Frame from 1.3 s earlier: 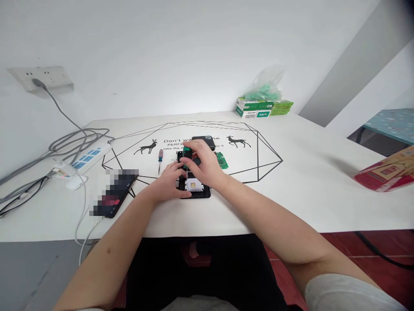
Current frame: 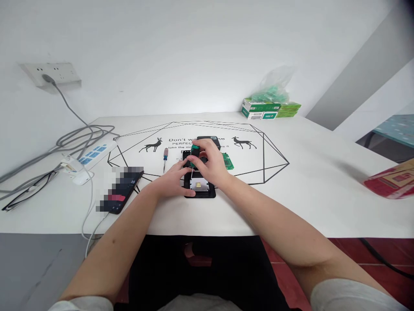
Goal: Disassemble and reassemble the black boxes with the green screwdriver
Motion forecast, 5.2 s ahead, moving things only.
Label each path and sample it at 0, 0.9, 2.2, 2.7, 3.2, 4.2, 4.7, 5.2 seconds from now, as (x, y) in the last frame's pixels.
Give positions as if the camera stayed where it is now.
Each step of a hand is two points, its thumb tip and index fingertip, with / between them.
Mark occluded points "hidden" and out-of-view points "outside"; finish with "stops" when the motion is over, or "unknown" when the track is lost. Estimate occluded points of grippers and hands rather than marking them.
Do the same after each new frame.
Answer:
left hand: (196, 195)/(196, 171) (195, 195)/(194, 172) (194, 196)/(193, 166) (194, 193)/(191, 165) (193, 187)/(191, 165) (194, 185)/(190, 166) (193, 185)/(190, 166) (192, 186)/(191, 162)
right hand: (188, 156)/(188, 144) (197, 143)/(191, 146) (191, 152)/(198, 143) (202, 146)/(190, 145) (192, 153)/(197, 144) (194, 150)/(201, 145) (206, 149)/(192, 146) (192, 153)/(197, 138)

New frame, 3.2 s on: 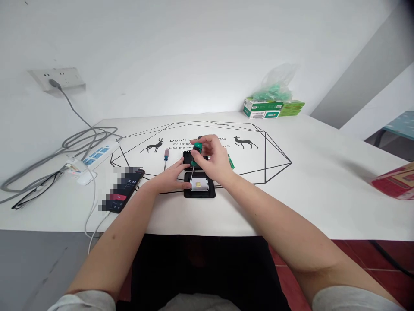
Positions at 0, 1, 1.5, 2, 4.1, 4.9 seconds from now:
left hand: (194, 187)/(191, 165) (194, 185)/(191, 166) (193, 185)/(190, 166) (193, 186)/(191, 163) (189, 190)/(191, 180) (190, 191)/(191, 181)
right hand: (191, 153)/(196, 144) (193, 150)/(200, 145) (205, 148)/(191, 146) (191, 153)/(196, 138) (185, 160)/(186, 148) (184, 161)/(187, 148)

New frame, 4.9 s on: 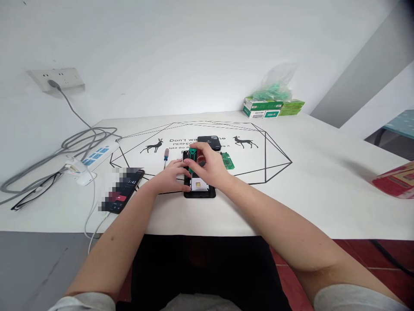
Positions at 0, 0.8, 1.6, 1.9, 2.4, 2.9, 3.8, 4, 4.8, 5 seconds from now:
green and black screwdriver: (192, 158) (190, 168) stops
left hand: (191, 191)/(191, 180) (190, 191)/(193, 174) (191, 190)/(192, 164) stops
right hand: (184, 161)/(187, 148) (193, 157)/(187, 156) (195, 152)/(184, 157) (198, 154)/(184, 161) (190, 157)/(180, 152) (195, 154)/(179, 158) (193, 154)/(179, 152) (197, 152)/(182, 156) (195, 155)/(183, 151) (197, 154)/(183, 154)

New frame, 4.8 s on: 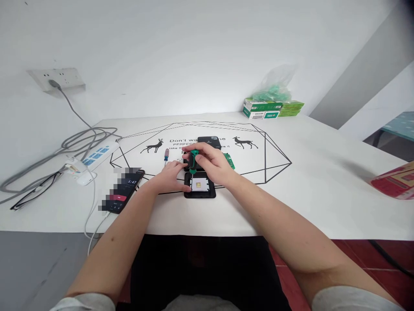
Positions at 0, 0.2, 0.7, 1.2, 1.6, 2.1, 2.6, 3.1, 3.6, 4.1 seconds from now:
left hand: (191, 191)/(190, 167) (191, 191)/(190, 167) (191, 191)/(190, 167) (191, 191)/(189, 166) (191, 191)/(191, 166) (191, 191)/(190, 166) (194, 191)/(192, 186) (195, 191)/(190, 191) (194, 191)/(190, 188) (189, 184)/(186, 186)
right hand: (196, 156)/(184, 152) (197, 155)/(184, 155) (186, 164)/(194, 154) (197, 156)/(182, 152) (192, 159)/(186, 156) (195, 156)/(185, 148) (191, 157)/(189, 153) (195, 155)/(186, 151) (190, 160)/(188, 155) (194, 150)/(197, 142)

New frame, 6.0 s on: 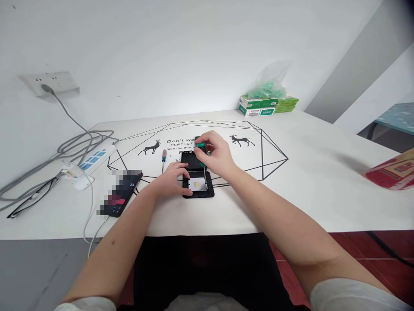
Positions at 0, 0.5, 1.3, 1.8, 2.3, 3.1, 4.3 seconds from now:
right hand: (197, 149)/(197, 145) (197, 149)/(197, 145) (198, 148)/(199, 145) (198, 148)/(198, 145) (196, 148)/(198, 146) (196, 147)/(201, 145) (211, 142)/(204, 143)

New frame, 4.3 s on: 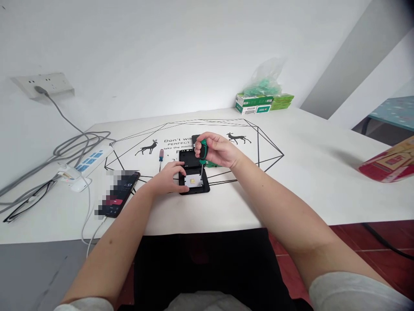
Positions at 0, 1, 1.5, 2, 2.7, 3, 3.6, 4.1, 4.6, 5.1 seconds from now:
left hand: (189, 191)/(185, 179) (189, 191)/(185, 180) (190, 185)/(186, 179) (196, 185)/(194, 175) (189, 192)/(187, 163) (189, 188)/(186, 163) (189, 179)/(186, 163) (188, 176)/(186, 163) stops
right hand: (206, 140)/(200, 142) (201, 140)/(195, 142) (203, 140)/(199, 142) (201, 142)/(194, 141) (200, 147)/(202, 146) (203, 138)/(202, 136) (200, 145)/(204, 141) (203, 142)/(199, 140) (195, 149)/(204, 139) (204, 144)/(196, 138)

